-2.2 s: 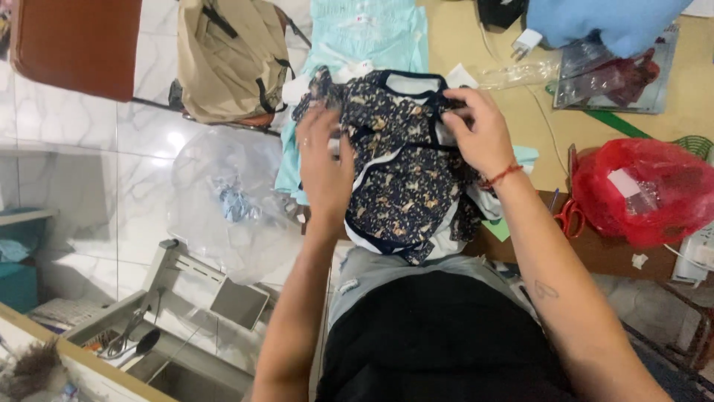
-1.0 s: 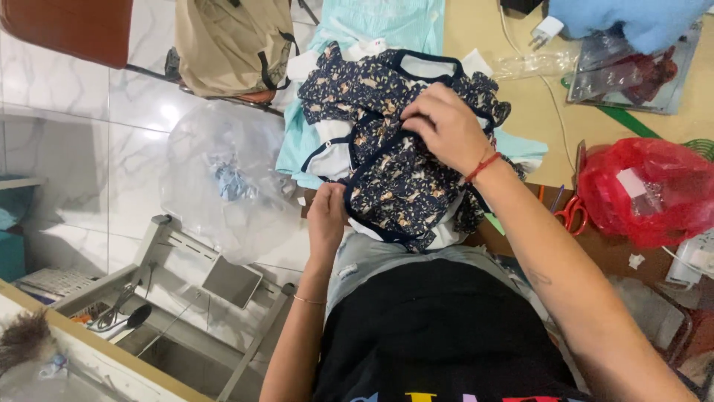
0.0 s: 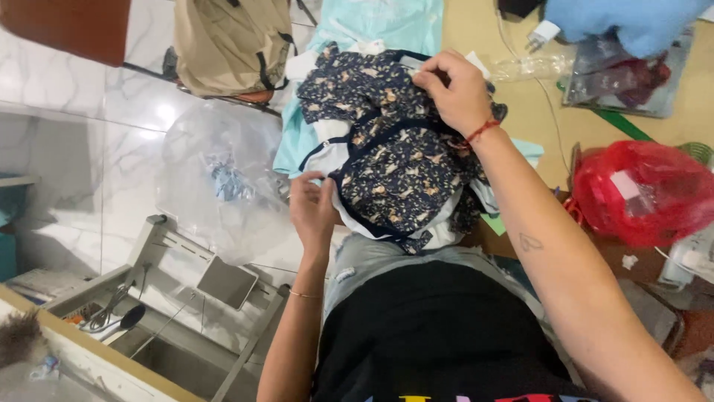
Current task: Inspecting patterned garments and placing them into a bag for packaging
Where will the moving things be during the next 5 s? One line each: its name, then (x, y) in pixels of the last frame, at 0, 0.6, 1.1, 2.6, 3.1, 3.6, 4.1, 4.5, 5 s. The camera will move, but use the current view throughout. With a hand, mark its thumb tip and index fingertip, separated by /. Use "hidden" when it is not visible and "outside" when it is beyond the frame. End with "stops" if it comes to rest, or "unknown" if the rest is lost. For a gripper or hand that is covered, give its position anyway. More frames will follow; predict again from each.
navy patterned baby bottoms with white lining: (399, 184) (420, 179) (416, 181) (408, 185) (411, 186) (414, 176) (441, 171) (564, 262) outside
navy patterned baby top with ruffled sleeves: (379, 92) (393, 101) stops
left hand: (328, 181)/(321, 176) (387, 236)/(375, 239) (375, 216)/(354, 220) (376, 122)/(379, 123) (387, 132)/(378, 127) (389, 133)/(380, 126) (398, 142)/(390, 139) (454, 242)/(458, 226) outside
right hand: (417, 73)/(421, 79) (483, 136)/(489, 126) (474, 120)/(503, 115) (396, 133)/(396, 130) (400, 132)/(403, 131) (447, 96)/(449, 88) (507, 141)/(516, 131) (613, 285)/(638, 284) outside

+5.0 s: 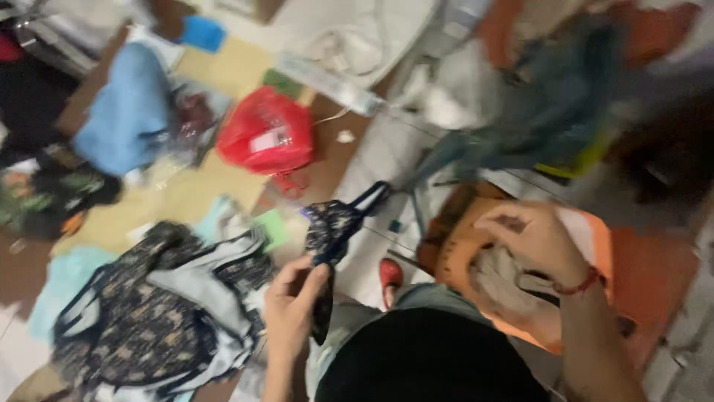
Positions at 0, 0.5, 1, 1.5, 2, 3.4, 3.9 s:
navy patterned baby bottoms with white lining: (332, 237) (419, 224) (394, 210) (412, 203) (418, 204) (408, 199) (408, 191)
left hand: (322, 270)/(320, 262) (403, 246)/(397, 236) (388, 230)/(384, 223) (400, 222)/(398, 216) (405, 223)/(403, 217) (404, 205)/(405, 203) (403, 202)/(406, 202)
right hand: (483, 223)/(477, 229) (542, 100)/(557, 121) (513, 158)/(518, 153) (491, 177)/(485, 180) (565, 129)/(563, 146) (473, 165)/(485, 159) (416, 209)/(423, 193)

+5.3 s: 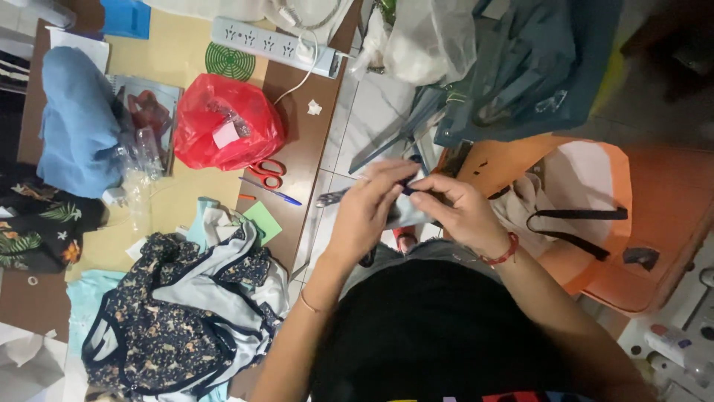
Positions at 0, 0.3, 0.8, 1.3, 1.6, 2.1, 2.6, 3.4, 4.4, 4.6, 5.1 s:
navy patterned baby bottoms with white lining: (399, 203) (430, 191) (447, 166) (438, 154) (437, 155) (436, 160) (388, 199) (363, 341) (170, 393) outside (176, 342)
left hand: (405, 185)/(419, 170) (429, 180)/(426, 181) (443, 132)/(443, 138) (442, 131)/(437, 133) (439, 131)/(439, 132) (438, 135)/(439, 134) (378, 197)/(374, 176) (359, 350)/(353, 321) (213, 394)/(213, 386) outside/(154, 398) (220, 378)/(236, 373)
right hand: (413, 197)/(411, 190) (446, 179)/(444, 175) (462, 123)/(477, 112) (454, 134)/(474, 119) (458, 139)/(471, 130) (458, 127)/(478, 108) (410, 228)/(403, 205) (365, 345)/(359, 332) (109, 393)/(122, 400) outside (201, 351)/(206, 321)

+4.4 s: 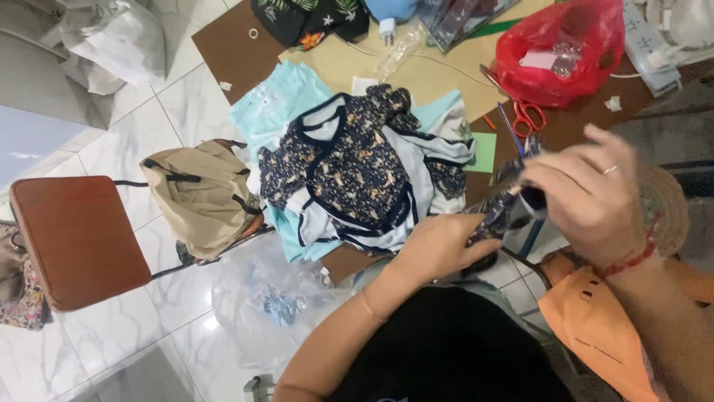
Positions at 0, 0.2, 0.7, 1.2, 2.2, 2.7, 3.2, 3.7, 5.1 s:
navy patterned baby bottoms with white lining: (504, 210) (425, 156) (367, 179) (362, 180) (361, 180) (367, 183) stops
left hand: (497, 245)/(477, 238) (402, 209)/(398, 204) (375, 239)/(378, 247) (341, 226)/(341, 226) (334, 227)/(335, 220) (376, 246)/(386, 239) (387, 246)/(381, 243) (391, 239)/(380, 237) (397, 232)/(388, 237)
right hand: (550, 161)/(523, 177) (366, 154)/(369, 164) (406, 204)/(418, 185) (418, 185)/(423, 183) (399, 166)/(394, 165) (423, 214)/(421, 216) (412, 224)/(408, 219) (407, 217)/(413, 215) (410, 215)/(413, 213)

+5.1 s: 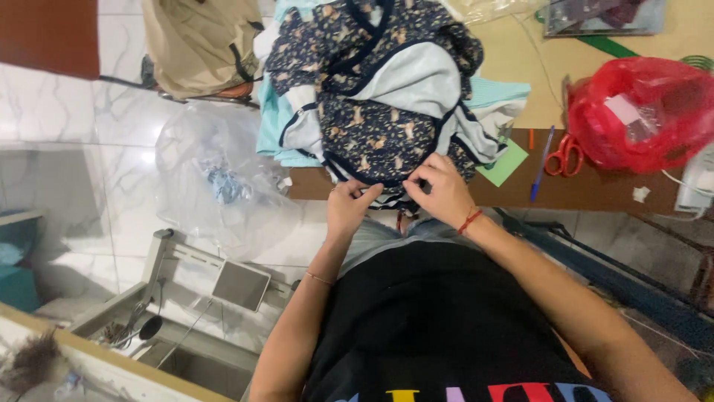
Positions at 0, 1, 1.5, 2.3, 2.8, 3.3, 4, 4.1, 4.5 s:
small orange marking crayon: (531, 138) (531, 138) (493, 136) (406, 181) (397, 183) (398, 188) hidden hidden hidden
right hand: (408, 182)/(412, 183) (410, 182)/(417, 185) (499, 129)/(499, 135) (398, 183)/(396, 176) (388, 185)/(386, 183) (386, 192)/(385, 189) (401, 186)/(395, 186) (390, 197)/(395, 193) (389, 186)/(392, 186)

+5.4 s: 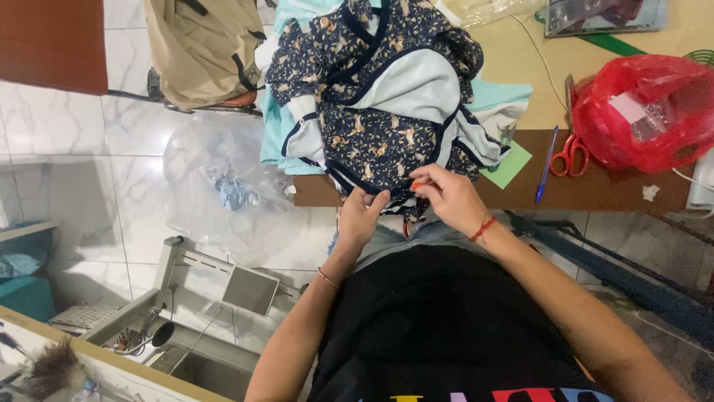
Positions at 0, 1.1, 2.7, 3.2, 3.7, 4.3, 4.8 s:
navy patterned baby bottoms with white lining: (388, 128) (385, 129) (658, 396) outside outside outside outside
left hand: (383, 195)/(377, 194) (386, 186)/(385, 181) (648, 398)/(645, 358) outside outside outside outside
right hand: (418, 185)/(409, 176) (406, 191)/(402, 196) outside outside outside outside outside

